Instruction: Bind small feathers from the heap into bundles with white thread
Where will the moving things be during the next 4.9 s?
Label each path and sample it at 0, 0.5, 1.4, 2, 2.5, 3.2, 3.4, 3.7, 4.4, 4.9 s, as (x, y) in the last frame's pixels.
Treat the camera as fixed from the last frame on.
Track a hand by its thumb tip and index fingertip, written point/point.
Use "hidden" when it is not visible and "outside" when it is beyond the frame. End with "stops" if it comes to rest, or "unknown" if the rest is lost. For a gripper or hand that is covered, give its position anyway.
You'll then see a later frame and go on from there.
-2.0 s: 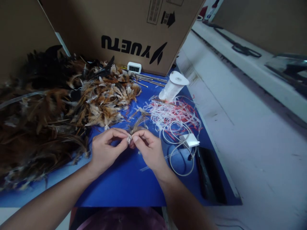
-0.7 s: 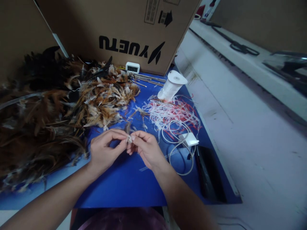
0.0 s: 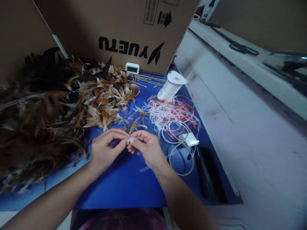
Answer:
small brown feather bundle: (130, 133) (130, 134) (129, 134) (130, 133) (130, 135) (130, 140) (130, 142) (129, 144) (126, 147) (125, 152)
left hand: (126, 139)/(127, 139) (127, 139)/(127, 140) (127, 137)/(127, 128) (127, 137)/(129, 136) (126, 137)/(129, 137) (128, 138)/(126, 137) (128, 139)/(128, 139) (129, 140)/(128, 139) (128, 140)/(124, 137) (129, 146)/(125, 139)
right hand: (128, 138)/(130, 139) (129, 139)/(131, 140) (130, 136)/(129, 138) (130, 136)/(130, 139) (131, 135)/(131, 139) (133, 135)/(135, 139) (133, 136)/(135, 140) (132, 138)/(134, 141) (130, 142)/(131, 144) (128, 148)/(130, 143)

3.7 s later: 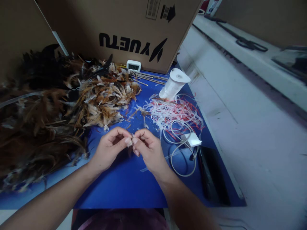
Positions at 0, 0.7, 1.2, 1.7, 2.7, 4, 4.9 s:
small brown feather bundle: (130, 144) (127, 147) (126, 152) (127, 152) (129, 148) (129, 145) (129, 145)
left hand: (129, 140)/(129, 139) (129, 140)/(124, 137) (129, 146)/(126, 138) (131, 144)/(127, 137) (132, 144)/(132, 134) (131, 140)/(128, 140) (131, 141)/(127, 138)
right hand: (133, 138)/(134, 141) (130, 142)/(131, 144) (128, 148)/(131, 143) (129, 147)/(133, 146) (129, 144)/(134, 146) (134, 141)/(132, 144) (135, 141)/(129, 143)

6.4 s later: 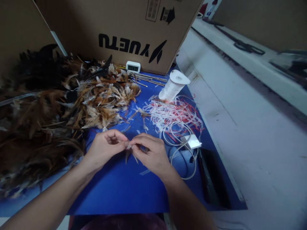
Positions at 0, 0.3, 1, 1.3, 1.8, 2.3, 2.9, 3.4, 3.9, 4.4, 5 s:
left hand: (131, 142)/(127, 141) (130, 142)/(127, 142) (130, 143)/(127, 141) (129, 143)/(126, 141) (128, 143)/(126, 141) (127, 142)/(125, 140) (127, 140)/(124, 137) (128, 140)/(124, 136) (129, 140)/(123, 135) (129, 139)/(122, 134) (129, 139)/(122, 133)
right hand: (135, 144)/(128, 146) (135, 144)/(129, 146) (134, 144)/(130, 146) (132, 145)/(133, 141) (134, 145)/(137, 142) (133, 143)/(135, 138) (129, 141)/(129, 141) (129, 141)/(129, 143) (130, 141)/(131, 145) (131, 141)/(132, 143) (132, 138)/(134, 141)

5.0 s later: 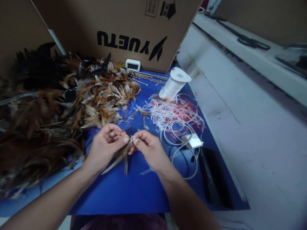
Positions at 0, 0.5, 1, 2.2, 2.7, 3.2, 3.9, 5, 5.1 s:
small brown feather bundle: (126, 150) (126, 150) (130, 147) (133, 151) (132, 152) (132, 145) (131, 136) (129, 131) (129, 131)
left hand: (128, 138)/(121, 132) (128, 138)/(123, 134) (129, 137)/(129, 139) (131, 138)/(129, 140) (131, 138)/(129, 139) (129, 136)/(128, 138) (126, 139)/(125, 140) (128, 143)/(131, 139) (127, 143)/(130, 137)

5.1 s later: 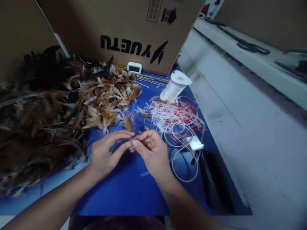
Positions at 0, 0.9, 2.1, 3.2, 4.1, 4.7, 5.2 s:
small brown feather bundle: (130, 132) (127, 132) (128, 131) (128, 135) (130, 139) (131, 140) (129, 142)
left hand: (128, 144)/(131, 137) (128, 141)/(129, 132) (122, 144)/(124, 136) (125, 139)/(127, 140) (128, 144)/(132, 146) (128, 145)/(131, 145) (128, 142)/(126, 143)
right hand: (133, 140)/(139, 140) (131, 142)/(130, 141) (134, 138)/(137, 137) (134, 140)/(135, 139) (133, 139)/(134, 139) (133, 139)/(134, 141) (133, 141)/(134, 143)

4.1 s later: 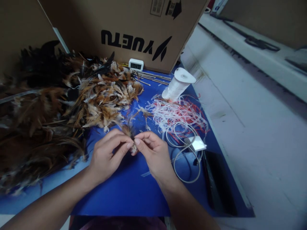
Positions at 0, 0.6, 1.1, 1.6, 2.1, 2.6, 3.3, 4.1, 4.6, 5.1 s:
small brown feather bundle: (131, 139) (133, 140) (130, 142) (130, 142) (129, 148) (130, 150) (130, 149) (132, 144) stops
left hand: (130, 144)/(133, 146) (129, 145)/(132, 146) (129, 142)/(127, 143) (131, 144)/(127, 143) (133, 153)/(128, 146) (133, 154)/(130, 144) (133, 152)/(133, 148) (131, 144)/(128, 147) stops
right hand: (134, 139)/(136, 139) (135, 140)/(136, 141) (134, 142)/(136, 143) (133, 145)/(134, 148) (128, 157)/(133, 149) (128, 158)/(133, 156) (129, 152)/(135, 154) (132, 147)/(137, 150) (134, 145)/(136, 148) (134, 149)/(134, 143)

